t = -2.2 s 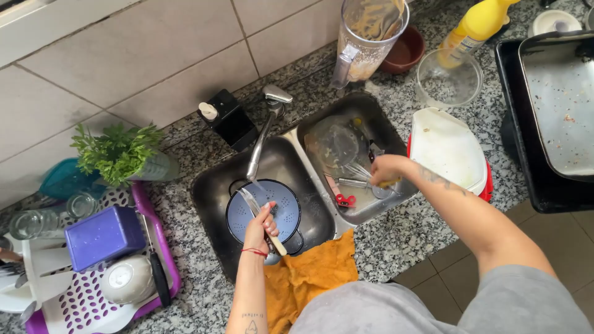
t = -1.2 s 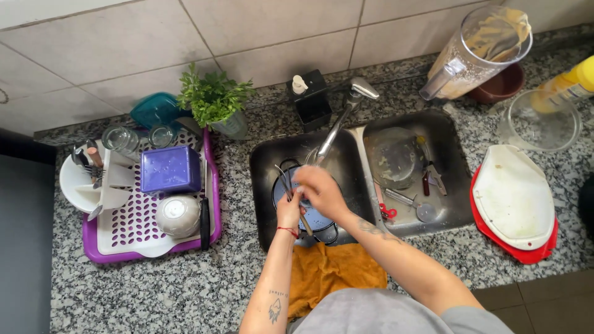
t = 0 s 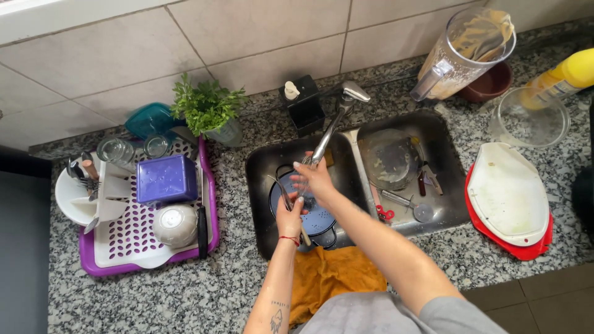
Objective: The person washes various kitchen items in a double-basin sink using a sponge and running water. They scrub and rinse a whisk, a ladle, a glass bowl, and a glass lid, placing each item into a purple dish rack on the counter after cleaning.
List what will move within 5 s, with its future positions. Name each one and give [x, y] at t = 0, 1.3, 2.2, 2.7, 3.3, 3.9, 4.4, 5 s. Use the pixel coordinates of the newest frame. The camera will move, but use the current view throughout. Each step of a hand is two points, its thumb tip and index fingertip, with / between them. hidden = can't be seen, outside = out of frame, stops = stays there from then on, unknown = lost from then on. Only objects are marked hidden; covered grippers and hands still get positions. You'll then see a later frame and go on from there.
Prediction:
bunch of forks and knives: [291, 206] [295, 167] [321, 188] [280, 153] [328, 177] [267, 173] outside [76, 172]
metal wire whisk: [303, 176] [293, 156] [344, 178] [295, 150] [345, 174] [302, 154] [313, 178] [314, 173]
left hand: [300, 199]/[297, 195] [306, 161]/[303, 154] [335, 183]/[333, 178] [278, 150]/[278, 143] [326, 172]/[328, 168] [265, 168]/[262, 162] outside [85, 185]/[75, 180]
right hand: [295, 163]/[308, 155] [306, 184]/[311, 176] [335, 198]/[338, 193] [289, 172]/[295, 163] [348, 193]/[345, 186] [296, 173]/[297, 172] [304, 200]/[304, 199] [299, 192]/[304, 186]

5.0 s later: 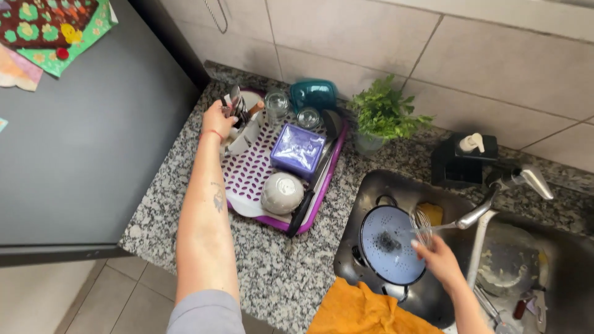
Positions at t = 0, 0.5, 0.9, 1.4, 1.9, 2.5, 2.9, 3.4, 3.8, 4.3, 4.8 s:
bunch of forks and knives: [234, 105] [241, 119] [241, 119] hidden hidden hidden hidden hidden hidden hidden hidden
metal wire whisk: [422, 228] [441, 237] [367, 215] [214, 118] [221, 125] [228, 133] stops
yellow sponge: [430, 215] [430, 215] [430, 215] [430, 215] [430, 215] [430, 215] [430, 215] [430, 223] [431, 231] [431, 242] [425, 226]
round-headed metal ladle: [494, 315] [494, 315] [494, 315] [494, 315] [494, 315] [501, 308] [422, 236] [407, 226] [432, 246] [430, 253] [420, 252]
left hand: [235, 119]/[230, 111] [271, 199]/[274, 185] [369, 227]/[366, 215] [230, 135]/[211, 116] [410, 242]/[413, 238] [467, 268]/[461, 271] [430, 254]/[426, 251] [398, 232]/[400, 240] [429, 253]/[430, 251] [421, 260]/[425, 247] [426, 272]/[420, 249]
right hand: [413, 243]/[417, 238] [443, 255]/[440, 243] [366, 239]/[369, 217] [432, 283]/[429, 275] [519, 322]/[517, 316] [515, 327]/[509, 318] [468, 261]/[465, 253] [432, 229]/[430, 225] [437, 226]/[447, 229] [466, 229]/[435, 235] [442, 228]/[436, 228]

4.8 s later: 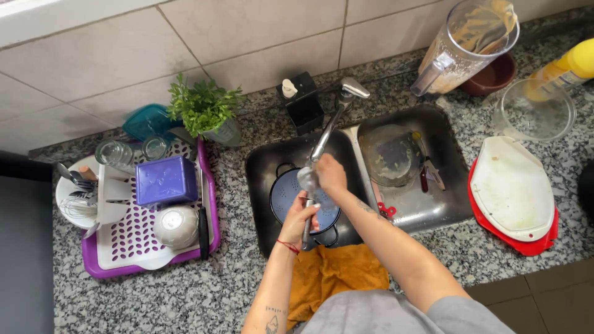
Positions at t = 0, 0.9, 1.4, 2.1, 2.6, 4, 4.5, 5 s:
yellow sponge: [316, 167] [305, 180] [309, 185] [322, 169] hidden [331, 169] [310, 167] [303, 178]
round-headed metal ladle: [308, 193] [308, 191] [304, 185] [318, 183] [309, 188] [312, 183] [293, 174] [284, 176]
left hand: [318, 206]/[310, 190] [317, 203]/[310, 183] [315, 201]/[308, 179] [308, 206]/[320, 178] [320, 200]/[308, 180] [309, 173]/[313, 177] [306, 169]/[304, 176] [297, 170]/[300, 170]
right hand: [319, 162]/[318, 164] [307, 186]/[305, 186] [310, 192]/[309, 192] [329, 150]/[314, 162] [323, 148]/[323, 151] [319, 166]/[323, 163] [310, 174]/[312, 168] [308, 182]/[306, 177]

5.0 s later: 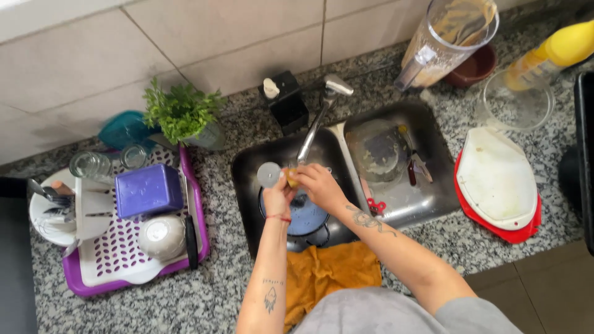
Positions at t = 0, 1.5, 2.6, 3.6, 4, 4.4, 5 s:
yellow sponge: [291, 178] [281, 168] [317, 169] [381, 195] [407, 205] [352, 196] [280, 181]
round-headed metal ladle: [272, 178] [248, 184] hidden hidden hidden [20, 233] [20, 233]
long pink fork: [366, 189] [366, 189] [366, 189] [366, 188] [383, 191] [315, 179] [289, 195]
left hand: [285, 171]/[287, 171] [247, 179]/[246, 171] unknown
right hand: [296, 183]/[294, 178] [272, 168]/[270, 152] [316, 148]/[316, 164] [365, 199]/[375, 202] [388, 201]/[398, 208] [343, 198]/[343, 196] [268, 167]/[276, 182]

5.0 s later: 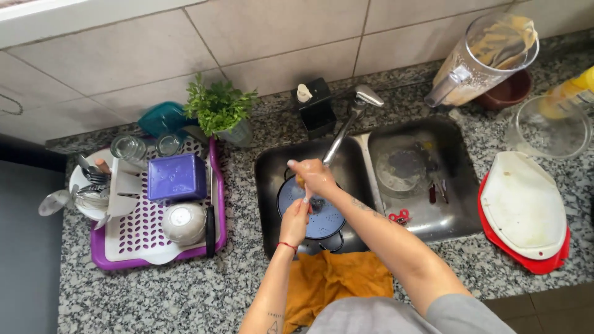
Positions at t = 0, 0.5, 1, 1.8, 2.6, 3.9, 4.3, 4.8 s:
yellow sponge: [301, 180] hidden hidden hidden hidden [336, 169] [315, 179] hidden
long pink fork: [307, 195] [324, 196] [321, 202] [310, 179] hidden [321, 188] [321, 201] [322, 218]
left hand: [305, 200]/[310, 214] [321, 194]/[327, 208] [316, 190]/[331, 206] [317, 173]/[323, 173] [325, 178]/[326, 173] [316, 182]/[321, 179] [325, 187]/[323, 184] [325, 164]/[330, 172]
right hand: [291, 165]/[297, 181] [345, 144]/[337, 157] [319, 160]/[317, 177] [313, 170]/[309, 168] [325, 170]/[321, 169] [333, 162]/[330, 161] [314, 169]/[316, 170] [328, 157]/[330, 160]

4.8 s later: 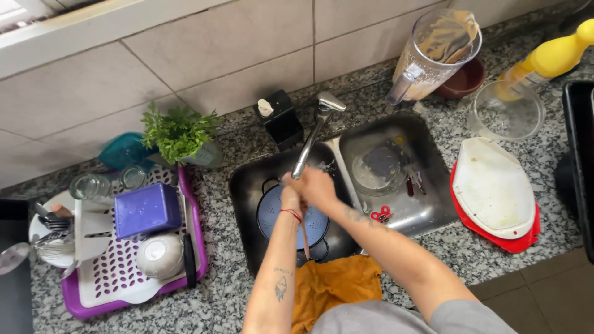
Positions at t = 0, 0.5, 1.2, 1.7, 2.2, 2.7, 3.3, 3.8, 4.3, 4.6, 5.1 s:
yellow sponge: hidden hidden [309, 174] [295, 184] [277, 196] hidden hidden [366, 170] stops
long pink fork: [303, 227] [304, 225] [299, 210] [304, 193] [303, 192] [285, 195] [291, 183] [345, 187] [347, 187] [347, 189] [341, 191]
left hand: [300, 173]/[306, 180] [297, 177]/[306, 192] [286, 174]/[290, 180] [279, 180]/[267, 182] [279, 204]/[270, 199] [271, 220]/[264, 213] [270, 207]/[264, 198] [284, 165]/[301, 166] [276, 163]/[307, 168] [277, 164]/[308, 165] [273, 171]/[304, 171]
right hand: [298, 169]/[301, 170] [296, 171]/[308, 182] [307, 163]/[308, 169] [279, 177]/[289, 188] [282, 196]/[278, 192] [276, 194]/[286, 192] [340, 173]/[342, 150] [313, 189]/[320, 193] [314, 189]/[324, 193] [314, 186]/[323, 189] [310, 189]/[318, 192]

